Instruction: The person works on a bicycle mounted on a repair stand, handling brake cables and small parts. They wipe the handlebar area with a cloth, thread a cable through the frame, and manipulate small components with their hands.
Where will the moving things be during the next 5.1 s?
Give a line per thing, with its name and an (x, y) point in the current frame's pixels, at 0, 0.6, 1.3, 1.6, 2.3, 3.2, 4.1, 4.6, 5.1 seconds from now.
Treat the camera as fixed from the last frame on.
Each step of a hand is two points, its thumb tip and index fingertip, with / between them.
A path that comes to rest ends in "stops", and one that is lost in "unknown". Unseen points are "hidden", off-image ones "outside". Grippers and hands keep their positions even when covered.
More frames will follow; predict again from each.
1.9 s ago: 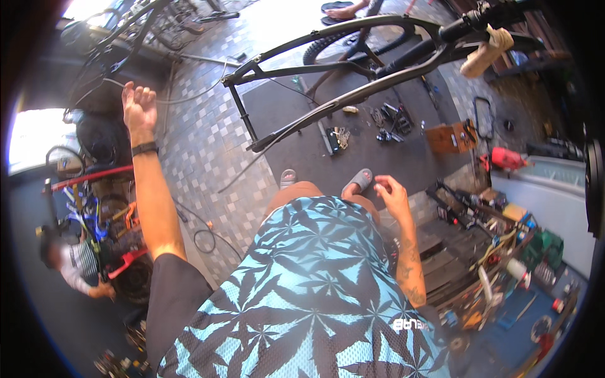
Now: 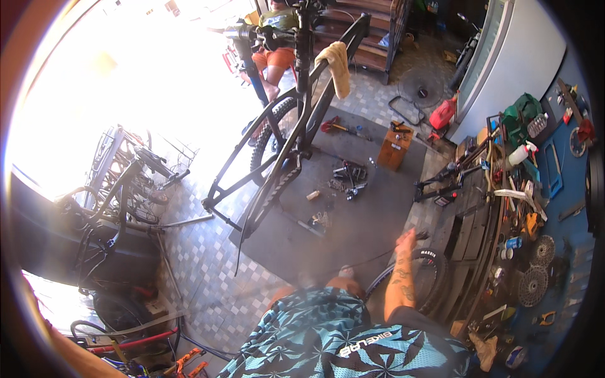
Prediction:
black brake hose with lever: (402, 248) (372, 167) (361, 190) (388, 193) (351, 240) (344, 169) (345, 191) (363, 170) (369, 181)
right hand: (415, 225)/(411, 229) (391, 203)/(379, 188) (469, 272)/(455, 244) (517, 279)/(505, 270) (470, 201)/(468, 205) (378, 126)/(382, 117) (310, 280)/(308, 277) (402, 210)/(395, 205) (423, 182)/(374, 192)

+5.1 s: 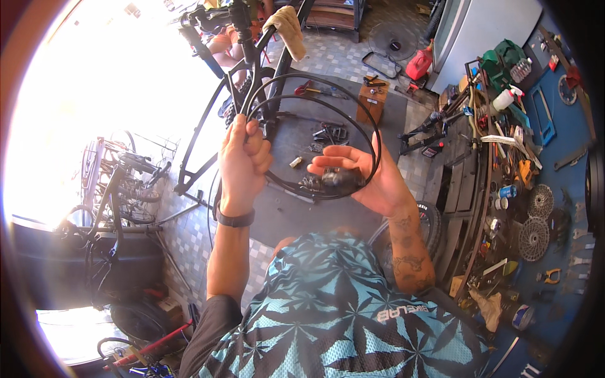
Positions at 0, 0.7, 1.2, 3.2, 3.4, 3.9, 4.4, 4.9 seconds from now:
black brake hose with lever: (317, 137) (317, 140) (280, 134) (314, 179) (300, 172) (312, 182) (277, 152) (273, 146)
left hand: (237, 116)/(250, 128) (248, 122)/(258, 141) (198, 113)/(216, 124) (251, 152)/(254, 170) (239, 157)/(238, 174) (257, 152)/(263, 171) (206, 138)/(216, 150) (202, 136)/(219, 145)
right hand: (380, 130)/(326, 148) (369, 119)/(327, 134) (327, 154)/(303, 162) (338, 136)/(294, 156) (358, 137)/(306, 149) (325, 150)/(288, 176) (374, 151)/(329, 141) (339, 166)/(331, 163)

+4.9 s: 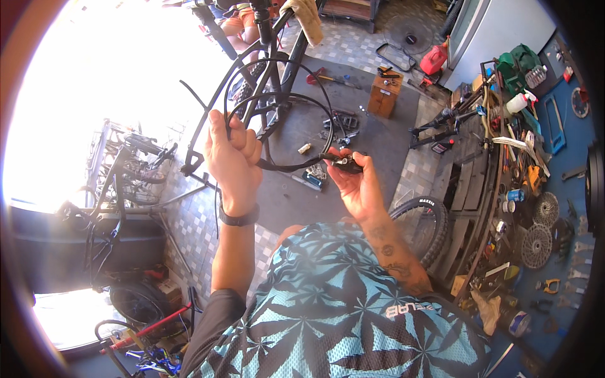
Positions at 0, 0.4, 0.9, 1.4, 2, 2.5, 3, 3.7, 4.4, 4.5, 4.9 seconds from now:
black brake hose with lever: (288, 128) (300, 124) (289, 125) (234, 107) (165, 23) (213, 6) (200, 20) (200, 19) (205, 9) stops
left hand: (214, 113)/(232, 123) (242, 120)/(263, 134) (217, 121)/(242, 117) (176, 105)/(186, 95) outside outside outside outside/(184, 0) outside outside outside
right hand: (355, 153)/(346, 149) (351, 133)/(342, 137) (339, 137)/(334, 148) (265, 95)/(255, 116) (363, 195)/(362, 197) (376, 264)/(375, 265) (380, 264)/(380, 264) (373, 264)/(373, 266) (366, 249)/(369, 250) (362, 233)/(365, 235) outside

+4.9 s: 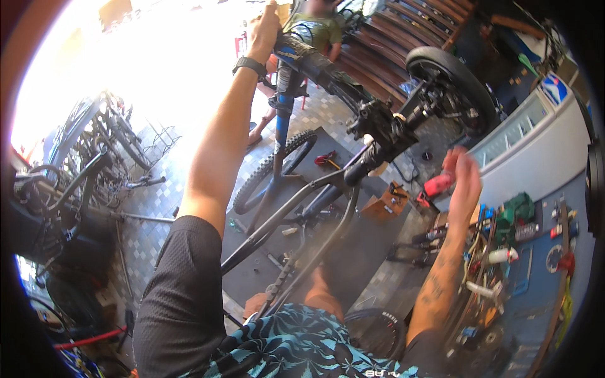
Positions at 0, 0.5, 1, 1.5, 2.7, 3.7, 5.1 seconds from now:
black brake hose with lever: (284, 45) (275, 49) (269, 63) (269, 57) (267, 60) (300, 51) hidden
left hand: (267, 4)/(276, 6) (262, 22)/(266, 30) (273, 33)/(269, 33) (251, 45)/(263, 70) (282, 26)/(269, 25) (128, 360)/(135, 354) (281, 316)/(278, 312)
right hand: (460, 159)/(454, 156) (331, 30)/(318, 1) (289, 42)/(291, 36) (288, 41)/(284, 30) (287, 43)/(289, 40) (486, 86)/(476, 84) (361, 362)/(363, 363)

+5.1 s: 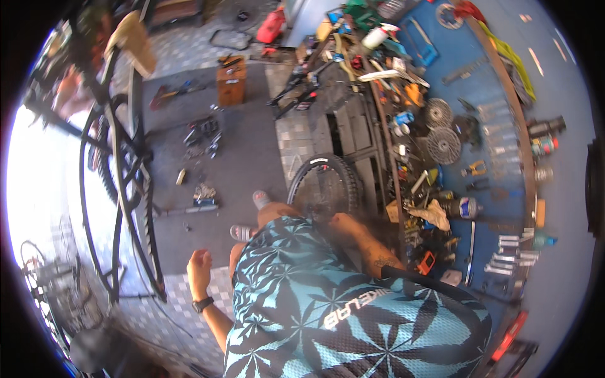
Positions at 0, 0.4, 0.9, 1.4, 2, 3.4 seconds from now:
left hand: (208, 252)/(207, 251) (209, 230)/(209, 231) (226, 178)/(225, 183) (264, 108)/(258, 110) (270, 105)/(269, 112) (308, 24)/(277, 5)
right hand: (327, 223)/(332, 222) (326, 211)/(328, 212) (328, 177)/(327, 179) (324, 219)/(320, 224) (293, 89)/(294, 89) outside

